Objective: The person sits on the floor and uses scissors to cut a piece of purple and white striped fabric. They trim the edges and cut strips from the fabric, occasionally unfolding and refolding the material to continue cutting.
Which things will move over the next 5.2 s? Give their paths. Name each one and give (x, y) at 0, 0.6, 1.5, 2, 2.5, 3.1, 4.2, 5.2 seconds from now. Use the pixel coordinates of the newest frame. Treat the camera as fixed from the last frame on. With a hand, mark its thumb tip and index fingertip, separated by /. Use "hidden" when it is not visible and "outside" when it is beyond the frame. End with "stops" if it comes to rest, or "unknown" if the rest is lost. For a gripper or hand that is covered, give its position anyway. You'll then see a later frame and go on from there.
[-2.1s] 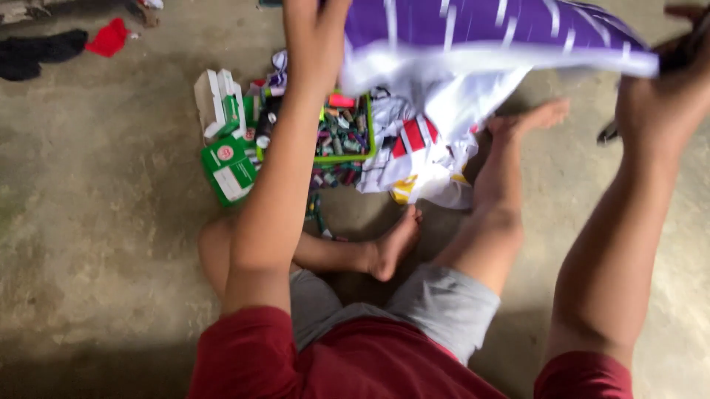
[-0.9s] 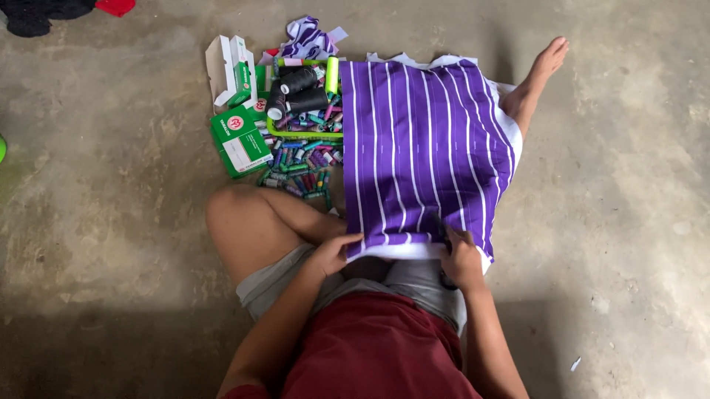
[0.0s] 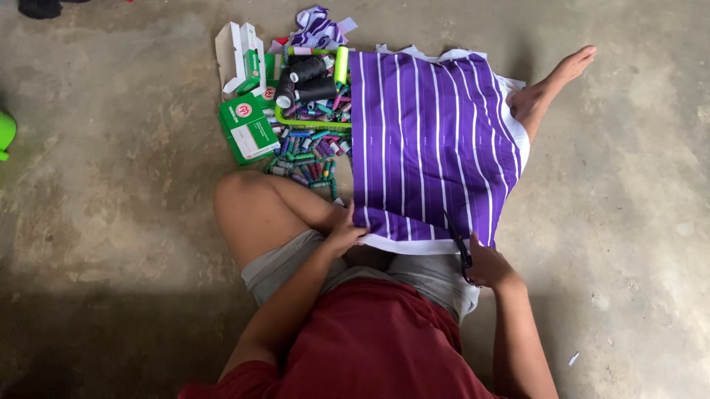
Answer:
purple and white striped fabric: (433, 150) (431, 146) (431, 148) (434, 151) (436, 150) (438, 151) (443, 138) (441, 133)
black scissors: (458, 241) (390, 228) (387, 230) (393, 231) (396, 230) (396, 230) (413, 234) (412, 243)
left hand: (370, 227)/(354, 199) (367, 221)/(373, 213) (375, 231)/(375, 227) (381, 245)/(385, 230) (372, 250)/(383, 249) (376, 259)/(385, 253) (398, 194)/(402, 165) (401, 175)/(407, 134)
right hand: (461, 280)/(465, 233) (391, 241)/(388, 240) (392, 240)/(381, 227) (395, 239)/(384, 228) (393, 240)/(387, 230) (389, 239)/(385, 226) (431, 266)/(402, 230) (428, 281)/(400, 244)

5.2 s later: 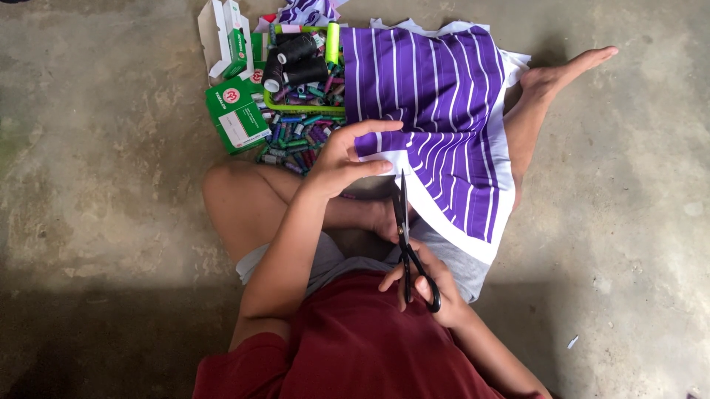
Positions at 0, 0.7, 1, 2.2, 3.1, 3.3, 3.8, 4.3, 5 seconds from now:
black scissors: (405, 238) (404, 242) (403, 243) (400, 241) (402, 240) (402, 239) (393, 243) (399, 241) (392, 246)
left hand: (392, 167)/(397, 122) (401, 196)/(412, 148) (402, 196)/(413, 148) (400, 199)/(409, 145) (399, 203)/(407, 139) (400, 204)/(406, 138) (378, 170)/(386, 135) (373, 176)/(382, 151) (372, 185)/(383, 154)
right hand: (420, 280)/(392, 239) (410, 292)/(391, 242) (402, 293)/(392, 241) (391, 288)/(397, 240) (393, 285)/(400, 241) (393, 284)/(400, 242) (386, 286)/(394, 243) (401, 281)/(390, 241) (399, 280)/(384, 254)

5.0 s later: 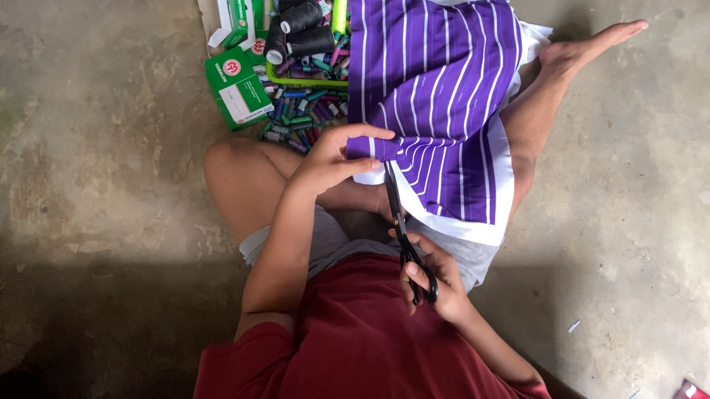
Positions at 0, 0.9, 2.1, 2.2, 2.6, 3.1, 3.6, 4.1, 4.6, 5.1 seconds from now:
purple and white striped fabric: (440, 100) (438, 103) (433, 105) (433, 105) (431, 107) stops
left hand: (382, 165)/(395, 131) (376, 174)/(397, 144) (387, 201)/(401, 133) (388, 201)/(400, 130) (389, 205)/(401, 134) (391, 207)/(403, 132) (391, 216)/(403, 142) stops
right hand: (407, 264)/(392, 237) (414, 255)/(393, 236) (397, 273)/(390, 228) (397, 274)/(390, 228) (399, 282)/(393, 229) (396, 287)/(394, 231) (392, 288)/(391, 233) (390, 286)/(393, 233) (388, 285)/(393, 233) (387, 281)/(393, 233)

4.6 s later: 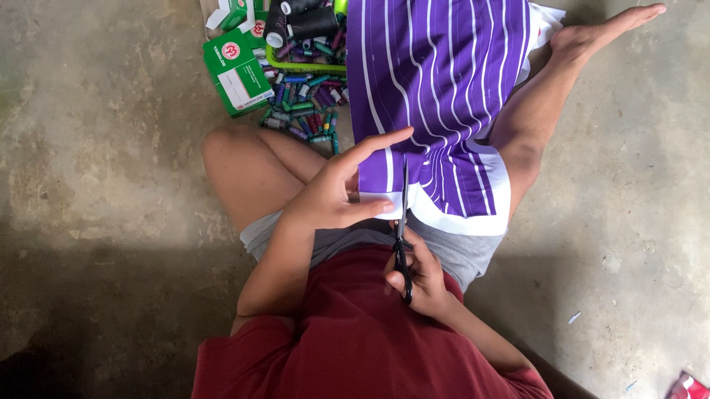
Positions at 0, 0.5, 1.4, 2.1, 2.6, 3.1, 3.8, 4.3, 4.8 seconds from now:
purple and white striped fabric: (435, 95) (435, 95) (432, 96) (432, 96) (432, 91) (442, 73) (432, 78) (432, 71) (433, 62)
black scissors: (402, 226) (400, 225) (400, 225) (396, 220) (446, 195) (451, 156) (449, 174) (492, 180) (453, 204)
left hand: (396, 206)/(406, 133) (393, 204)/(407, 133) (385, 208)/(397, 137) (380, 193)/(393, 125) (387, 168)/(393, 157) (388, 132)/(391, 131) (384, 169)/(393, 153) (391, 127)/(399, 104) (387, 127)/(394, 81)
right hand: (390, 275)/(396, 223) (389, 272)/(396, 223) (392, 271)/(395, 222) (394, 268)/(390, 220) (405, 226)/(430, 185) (431, 159)/(442, 148) (427, 198)/(445, 168) (443, 198)/(482, 169) (459, 259)/(448, 199)

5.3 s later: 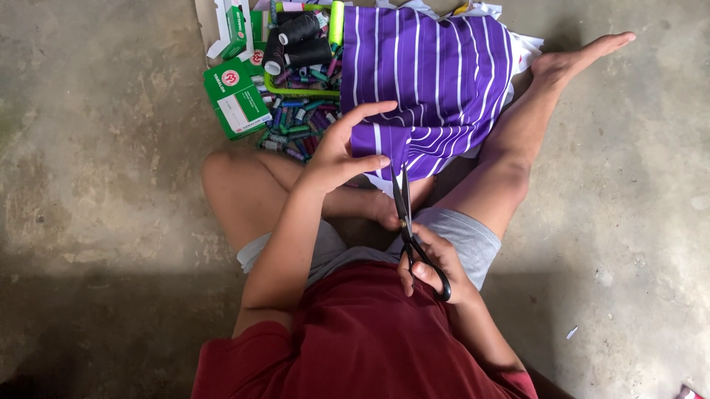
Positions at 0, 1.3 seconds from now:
left hand: (386, 160)/(391, 99) (402, 200)/(405, 126)
right hand: (415, 268)/(397, 219) (390, 262)/(391, 217)

